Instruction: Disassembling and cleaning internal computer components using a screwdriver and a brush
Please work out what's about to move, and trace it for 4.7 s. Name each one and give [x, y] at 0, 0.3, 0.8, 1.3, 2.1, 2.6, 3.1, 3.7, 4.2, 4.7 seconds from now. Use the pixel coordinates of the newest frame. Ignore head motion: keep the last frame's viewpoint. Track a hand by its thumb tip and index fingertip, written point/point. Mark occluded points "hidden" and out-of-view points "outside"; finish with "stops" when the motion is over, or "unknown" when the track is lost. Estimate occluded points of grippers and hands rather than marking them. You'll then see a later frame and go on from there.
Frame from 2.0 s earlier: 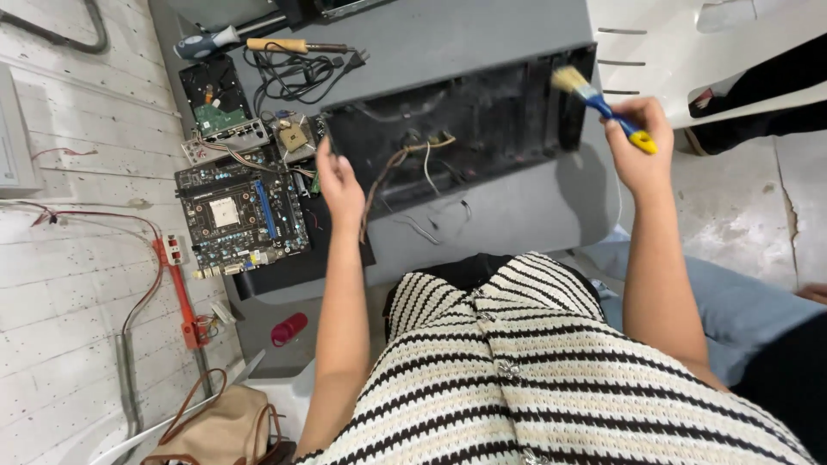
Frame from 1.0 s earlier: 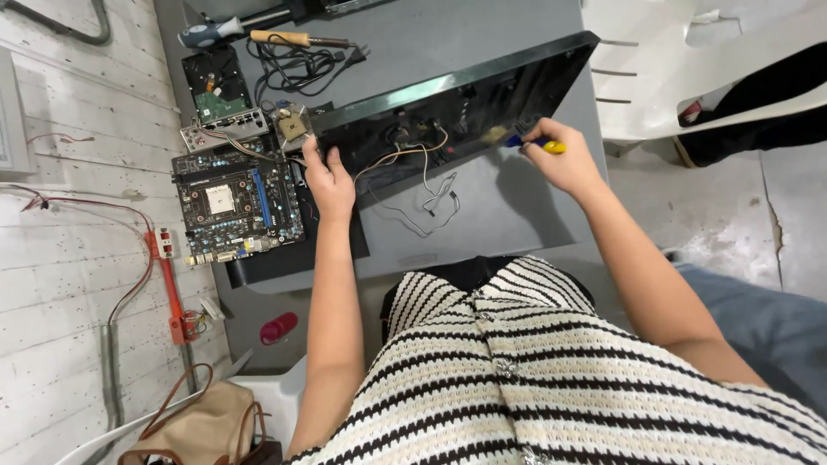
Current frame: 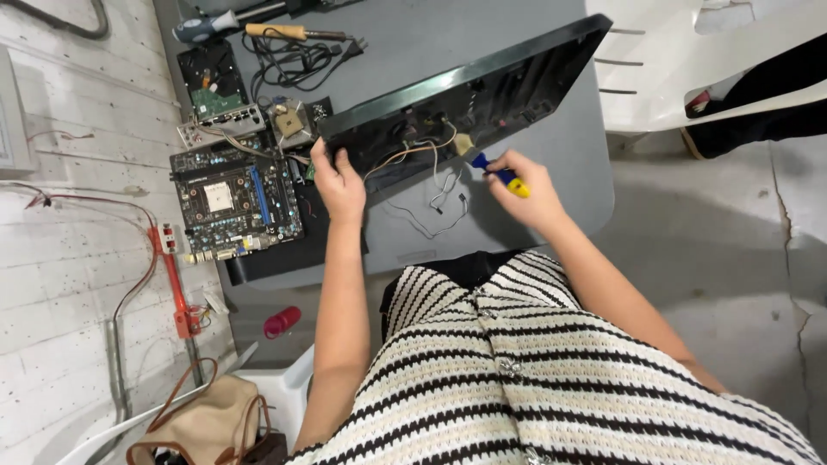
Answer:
black computer case front panel with wires: [459, 110] [456, 108] [453, 104] [441, 111] [475, 102] [473, 98] [464, 96] [458, 69] [484, 62] [484, 62]
blue and yellow paintbrush: [491, 167] [495, 164] [543, 136] [640, 113] [601, 114] [601, 123] [558, 150] [547, 122] [559, 112] [566, 109]
left hand: [337, 151]/[329, 135] [339, 156]/[330, 140] [337, 153]/[328, 136] [323, 136]/[314, 112] [368, 111]/[358, 82] [365, 110]/[361, 82] [336, 111]/[338, 74] [337, 88]/[336, 48] [352, 77]/[363, 27] [351, 79]/[359, 33]
right hand: [491, 182]/[490, 172] [497, 176]/[499, 166] [553, 142]/[551, 135] [667, 105]/[640, 109] [616, 125]/[614, 147] [620, 128]/[609, 133] [577, 156]/[560, 150] [560, 138]/[546, 126] [575, 116]/[558, 113] [582, 119]/[568, 112]

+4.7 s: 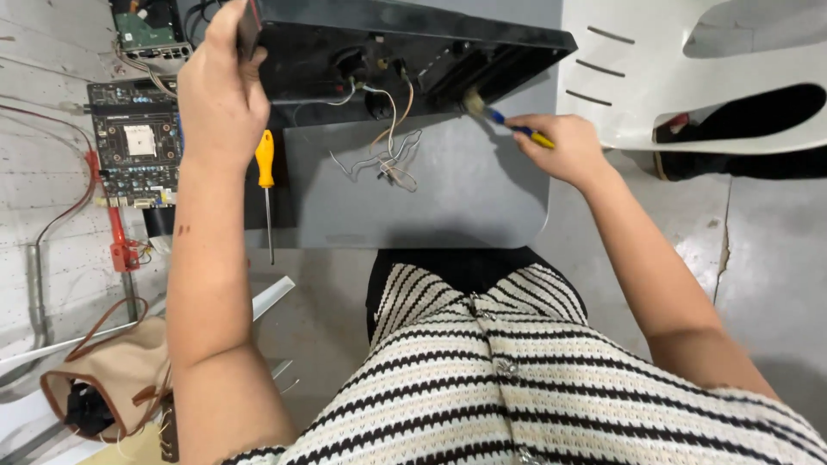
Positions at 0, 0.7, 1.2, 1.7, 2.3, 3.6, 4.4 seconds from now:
black computer case front panel with wires: [401, 62] [406, 83] [334, 70] [129, 23] [133, 24] [316, 72] [336, 89]
blue and yellow paintbrush: [507, 121] [515, 127] [467, 176] [551, 167] [478, 122] [459, 170] [423, 129]
left hand: [245, 52]/[243, 3] [244, 75]/[257, 28] [168, 69]/[169, 18] outside outside [166, 60]/[204, 29] [186, 98]/[192, 53]
right hand: [519, 136]/[509, 124] [535, 126]/[512, 127] [464, 189]/[472, 192] [545, 182]/[549, 172] [471, 147]/[472, 139] [476, 182]/[475, 168] [436, 143]/[435, 130]

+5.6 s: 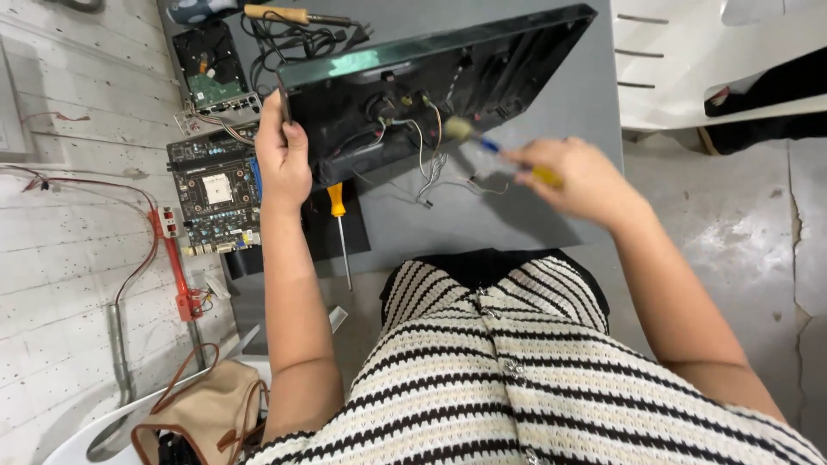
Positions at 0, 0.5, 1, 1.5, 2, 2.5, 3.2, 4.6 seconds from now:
black computer case front panel with wires: [429, 93] [428, 96] [425, 102] [426, 116] [447, 136] [467, 128] [489, 131] [487, 137]
blue and yellow paintbrush: [501, 152] [549, 121] [538, 132] [559, 131] [563, 146] [570, 131] [569, 129] [605, 110]
left hand: [290, 121]/[298, 79] [277, 123]/[297, 79] [275, 126]/[295, 84] [277, 136]/[294, 104] [301, 160]/[315, 129] [345, 173]/[351, 136] [511, 122]/[528, 84] [492, 127]/[535, 98]
right hand: [517, 181]/[500, 153] [560, 148]/[553, 134] [554, 155]/[548, 140] [569, 134]/[561, 127] [573, 139]/[563, 142] [563, 137]/[564, 131] [561, 136]/[566, 133] [592, 106]/[593, 114]

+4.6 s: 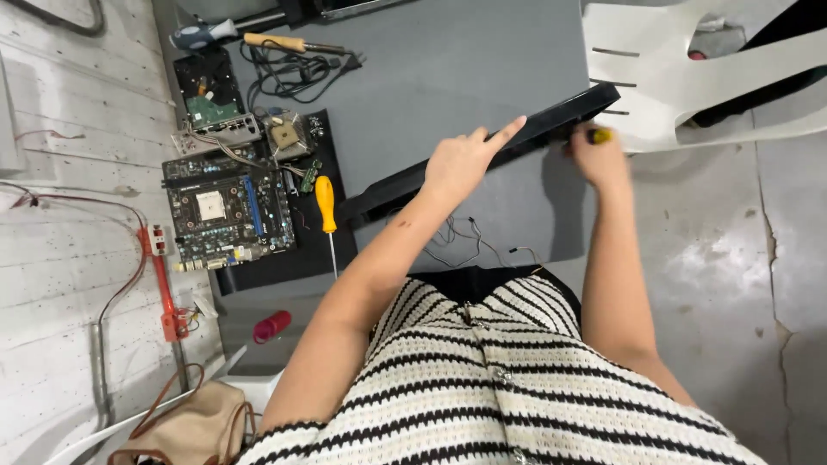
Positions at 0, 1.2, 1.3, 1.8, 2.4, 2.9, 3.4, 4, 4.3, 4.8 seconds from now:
black computer case front panel with wires: [476, 158] [478, 159] [480, 157] [480, 158] [479, 161] [478, 158] [481, 156] [482, 157] [481, 159] [472, 141]
blue and yellow paintbrush: [585, 134] [587, 146] [574, 151] [576, 155] [577, 156] [551, 175] [542, 180] [523, 190] [533, 191] [561, 191]
left hand: [480, 148]/[520, 122] [477, 149]/[519, 122] [477, 147]/[520, 119] [479, 149]/[520, 121] [481, 148]/[523, 122] [482, 146]/[525, 122] [483, 144]/[524, 119] [480, 145]/[522, 118] [483, 148]/[522, 120] [479, 117]/[480, 100]
right hand: [573, 130]/[574, 138] [573, 144]/[561, 145] [564, 140]/[546, 139] [565, 150]/[551, 145] [581, 143]/[563, 149] [560, 166]/[542, 169] [545, 169]/[522, 178] [517, 189]/[511, 191] [538, 189]/[517, 194] [567, 184]/[565, 189]

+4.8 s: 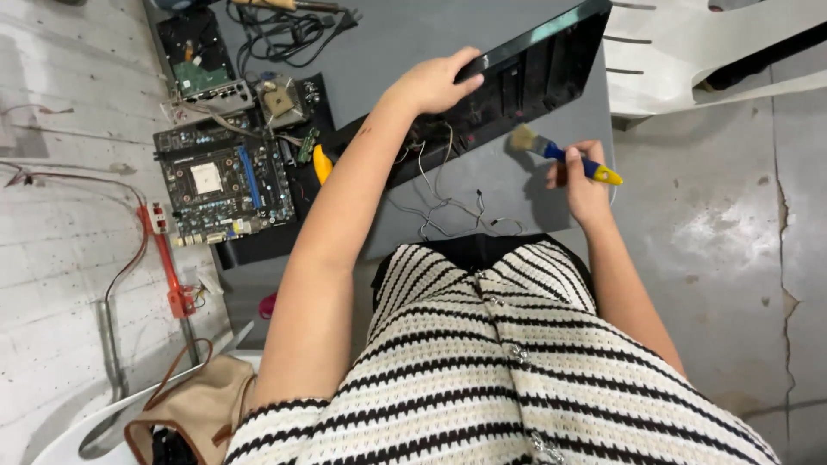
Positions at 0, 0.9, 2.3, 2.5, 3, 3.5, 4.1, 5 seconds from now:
black computer case front panel with wires: [472, 106] [508, 59] [464, 67] [459, 62] [472, 67] [470, 66] [467, 63] [450, 61]
blue and yellow paintbrush: [566, 156] [512, 126] [475, 165] [470, 160] [467, 188] [452, 157] [467, 147] [481, 138]
left hand: [479, 78]/[479, 60] [464, 43]/[460, 8] [402, 113]/[389, 82] [399, 109]/[386, 79] [392, 124]/[396, 87] [390, 131]/[394, 95] [388, 131]/[391, 97] [378, 122]/[385, 87]
right hand: [573, 149]/[571, 154] [512, 141]/[514, 133] [478, 167]/[474, 176] [474, 170]/[469, 173] [455, 196]/[463, 192] [453, 179]/[448, 166] [472, 150]/[462, 152] [486, 158]/[480, 149]

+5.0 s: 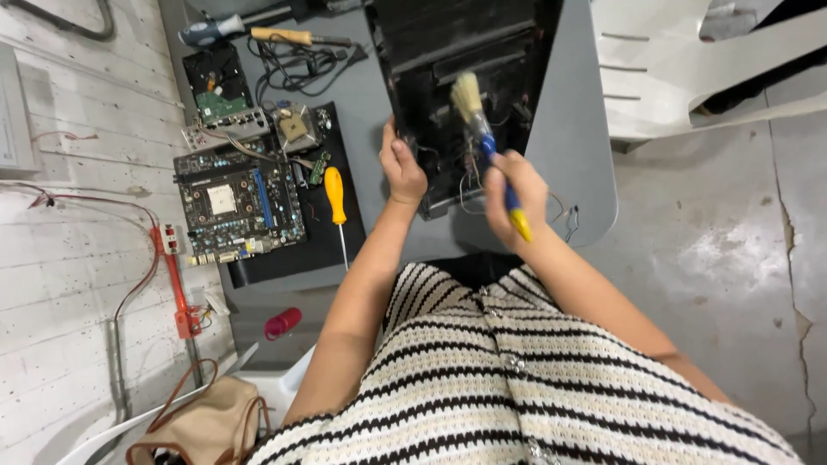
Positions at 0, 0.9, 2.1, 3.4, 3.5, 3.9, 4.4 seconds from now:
black computer case front panel with wires: [461, 84] [447, 84] [442, 86] [427, 92] [440, 90] [447, 86] [440, 78]
blue and yellow paintbrush: [491, 155] [462, 172] [501, 125] [477, 162] [462, 173] [478, 172] [497, 149]
left hand: [392, 141]/[399, 108] [382, 144]/[392, 111] [380, 136]/[386, 108] [364, 130]/[369, 102] [373, 128]/[381, 96] [383, 122]/[388, 91] [373, 119]/[381, 88]
right hand: [496, 174]/[490, 166] [458, 181]/[461, 187] [501, 138]/[498, 143] [479, 176]/[480, 171] [465, 184]/[463, 183] [479, 184]/[472, 180] [496, 161]/[487, 153]

